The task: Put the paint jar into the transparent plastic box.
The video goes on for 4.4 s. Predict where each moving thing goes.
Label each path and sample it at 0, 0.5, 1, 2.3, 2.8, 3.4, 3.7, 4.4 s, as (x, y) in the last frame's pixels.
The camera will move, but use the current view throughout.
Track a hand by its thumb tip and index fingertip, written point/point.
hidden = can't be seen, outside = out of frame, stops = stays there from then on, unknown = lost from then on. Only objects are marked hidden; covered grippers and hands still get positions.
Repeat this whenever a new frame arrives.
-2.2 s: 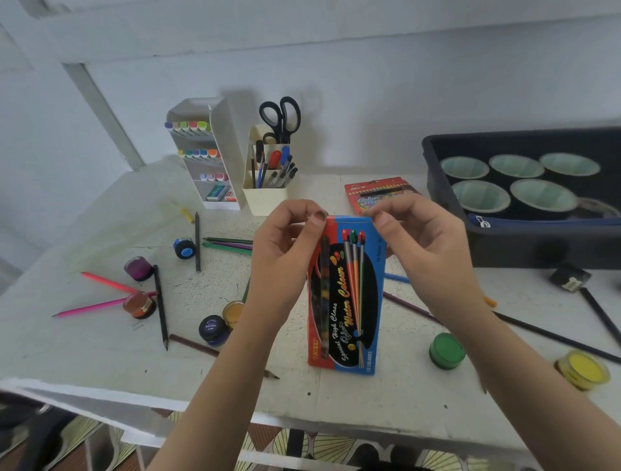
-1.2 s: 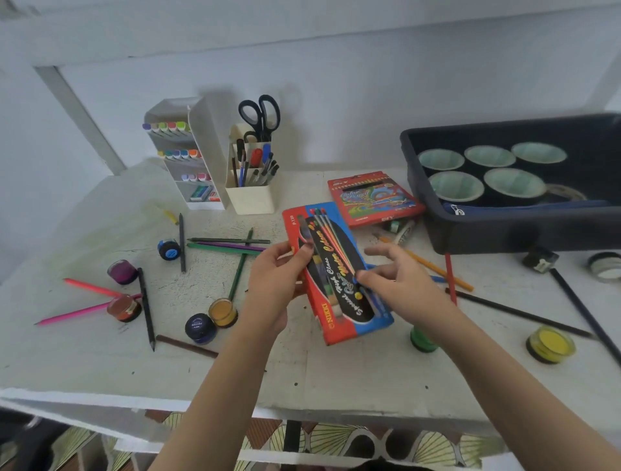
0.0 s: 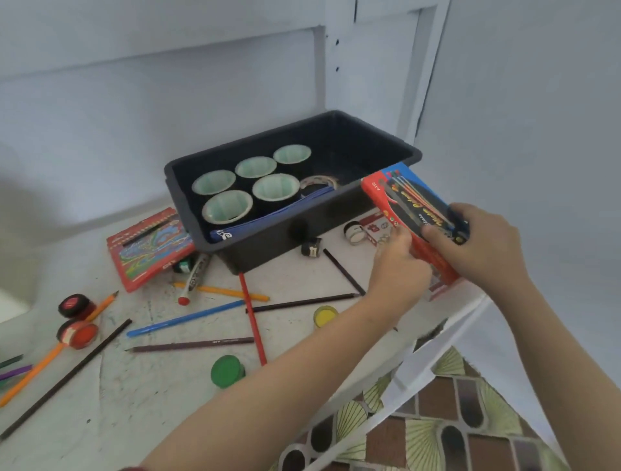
red and blue watercolor carton: (417, 216) (412, 233) (410, 235) hidden hidden hidden hidden hidden
left hand: (421, 266)/(426, 222) (430, 280)/(404, 242) (421, 278)/(411, 260) outside outside outside outside outside
right hand: (424, 224)/(437, 215) (424, 242)/(434, 231) (422, 243)/(435, 227) (101, 361)/(83, 358) outside outside outside outside

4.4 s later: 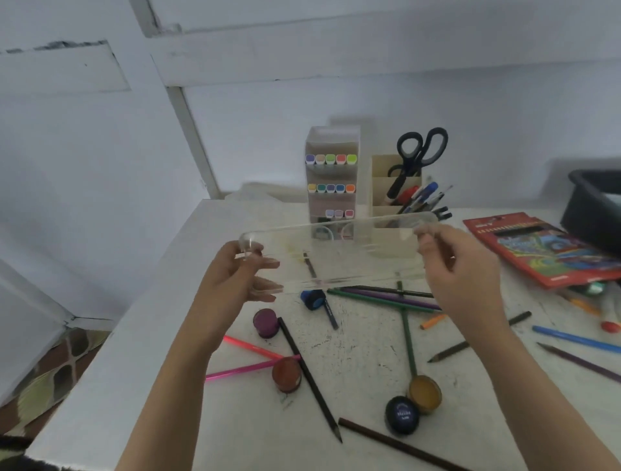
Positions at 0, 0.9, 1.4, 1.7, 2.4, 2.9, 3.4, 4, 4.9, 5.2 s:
flat transparent plastic lid: (338, 254) (440, 276) (404, 271) (413, 272) stops
transparent plastic box: (262, 212) (262, 212) (262, 212) (262, 212) (259, 216) (238, 217) (449, 242) (557, 423) (531, 412) (524, 404)
left hand: (262, 251)/(264, 248) (370, 276)/(360, 255) (342, 271)/(338, 253) (276, 252)/(284, 240) (245, 245)/(249, 235) (186, 214)/(170, 212) (352, 211)/(353, 189) (483, 318)/(479, 330) (503, 383)/(512, 384) (502, 377)/(508, 376)
right hand: (422, 234)/(412, 228) (519, 279)/(524, 258) (460, 261)/(476, 261) (328, 242)/(337, 231) (260, 232)/(285, 204) (286, 201)/(285, 229) (552, 218)/(525, 259) outside outside outside

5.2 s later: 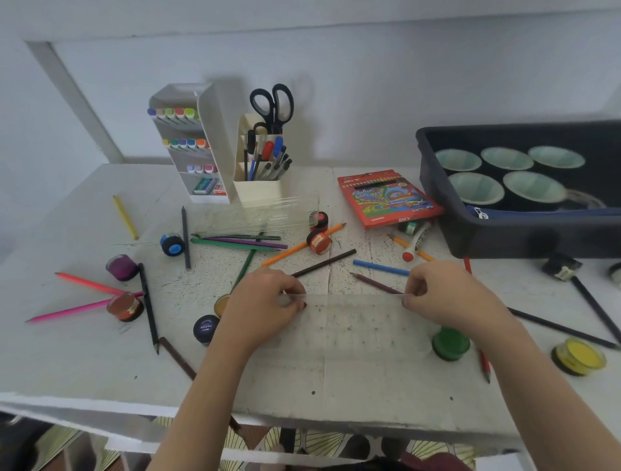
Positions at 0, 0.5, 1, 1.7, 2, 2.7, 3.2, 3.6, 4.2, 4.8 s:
dark violet paint jar: (206, 329) (206, 329) (203, 325) (333, 292) (370, 310) (374, 314) (374, 322) (398, 319) (412, 333) (416, 334)
green paint jar: (450, 343) (450, 343) (450, 343) (464, 331) (469, 302) (407, 301) stops
left hand: (303, 297)/(307, 296) (217, 292)/(229, 282) (218, 328)/(213, 306) (326, 287)/(324, 281) (369, 306)/(370, 294) (381, 308)/(378, 287) (380, 323)/(377, 298) (414, 328)/(398, 297) (427, 339)/(424, 310) (416, 336)/(408, 319)
right hand: (399, 297)/(404, 297) (380, 280)/(387, 269) (387, 299)/(394, 278) (447, 336)/(454, 318) (443, 305)/(436, 287) (405, 313)/(403, 290) (405, 313)/(406, 309) (421, 288)/(410, 283) (441, 289)/(426, 285) (431, 305)/(418, 302)

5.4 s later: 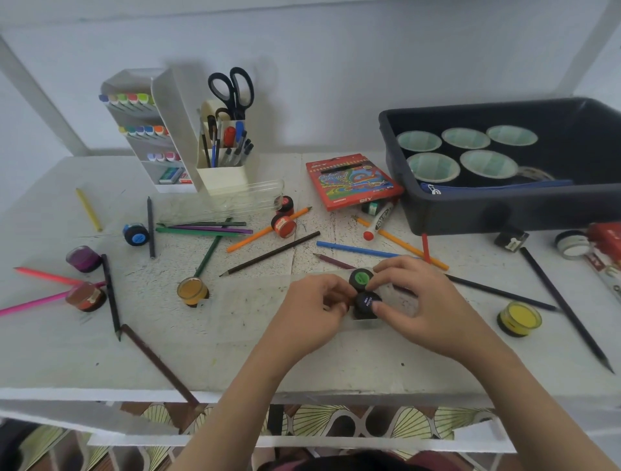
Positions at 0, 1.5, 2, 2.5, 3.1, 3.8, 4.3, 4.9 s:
ochre paint jar: (192, 291) (192, 291) (192, 291) (192, 291) (192, 282) (272, 249) (333, 267) (336, 285)
brown pencil: (163, 368) (163, 368) (154, 359) (176, 259) (179, 269) stops
left hand: (341, 302)/(359, 294) (138, 323)/(149, 304) (113, 342)/(132, 321) (149, 270)/(156, 262) (135, 278)/(164, 262) (276, 256)/(272, 235) (325, 286)/(327, 258) (314, 277)/(323, 267)
right hand: (371, 304)/(364, 289) (177, 336)/(201, 339) (150, 365)/(174, 361) (183, 245)/(186, 247) (177, 280)/(194, 276) (263, 230)/(272, 229) (317, 278)/(320, 255) (324, 294)/(314, 270)

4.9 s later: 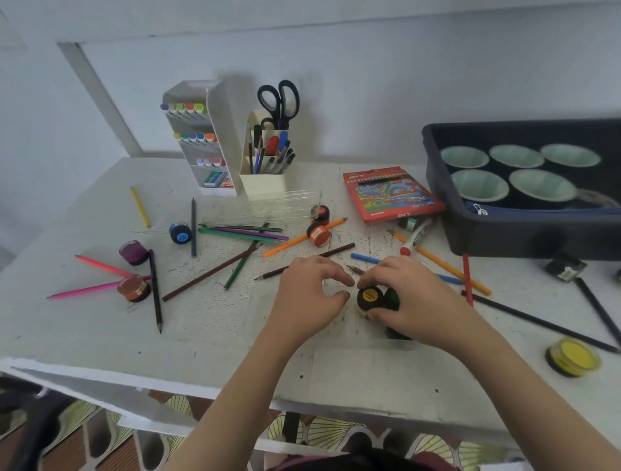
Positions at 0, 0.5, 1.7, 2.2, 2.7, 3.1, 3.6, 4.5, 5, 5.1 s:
yellow paint jar: (572, 357) (572, 357) (588, 354) (609, 358) (494, 315) (384, 312) (375, 321) (372, 325) stops
black paint jar: (565, 268) (565, 268) hidden (584, 283) (441, 269) (345, 305) (347, 313) (345, 324) stops
left hand: (348, 289)/(358, 280) (348, 283)/(359, 281) (554, 277)/(593, 263) (565, 285)/(589, 271) (441, 284)/(446, 247) (348, 320)/(355, 290) (349, 330)/(358, 298) (346, 317)/(355, 309) (351, 330)/(354, 308) (351, 335)/(354, 311)
right hand: (358, 308)/(349, 282) (349, 309)/(363, 282) (560, 344)/(578, 330) (574, 349)/(575, 325) (466, 316)/(480, 301) (372, 325)/(376, 296) (369, 333)/(355, 316) (378, 310)/(364, 289) (367, 316)/(371, 309) (368, 315)/(370, 308)

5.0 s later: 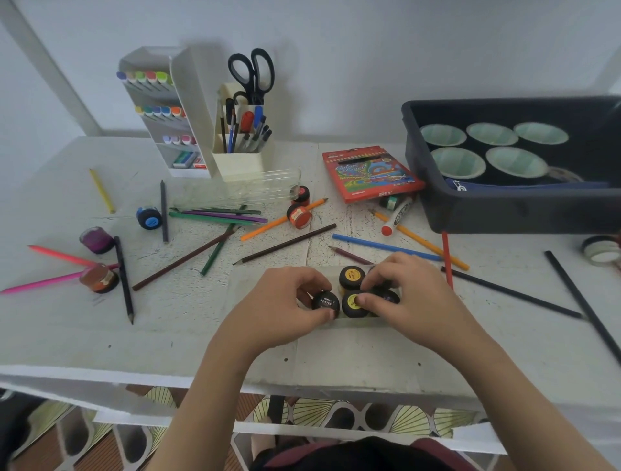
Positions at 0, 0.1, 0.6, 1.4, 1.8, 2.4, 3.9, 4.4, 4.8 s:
white paint jar: (601, 250) (601, 250) (601, 250) (601, 250) (601, 250) (601, 250) (458, 254) (352, 259) (330, 271)
orange paint jar: (300, 216) (300, 216) (300, 216) (300, 216) (300, 216) (300, 216) hidden (299, 227) (288, 262)
left hand: (335, 310)/(338, 288) (334, 315)/(337, 291) (326, 299)/(336, 288) (340, 270)/(351, 257) (354, 287)/(355, 257) (454, 259)/(467, 249) (313, 198)/(295, 217) (310, 232)/(308, 216) (295, 276)/(297, 244)
right hand: (350, 296)/(354, 288) (351, 294)/(353, 287) (354, 282)/(351, 267) (386, 258)/(371, 247) (372, 285)/(365, 246) (524, 256)/(532, 231) (441, 255)/(458, 244) (348, 271)/(339, 241) (330, 277)/(306, 256)

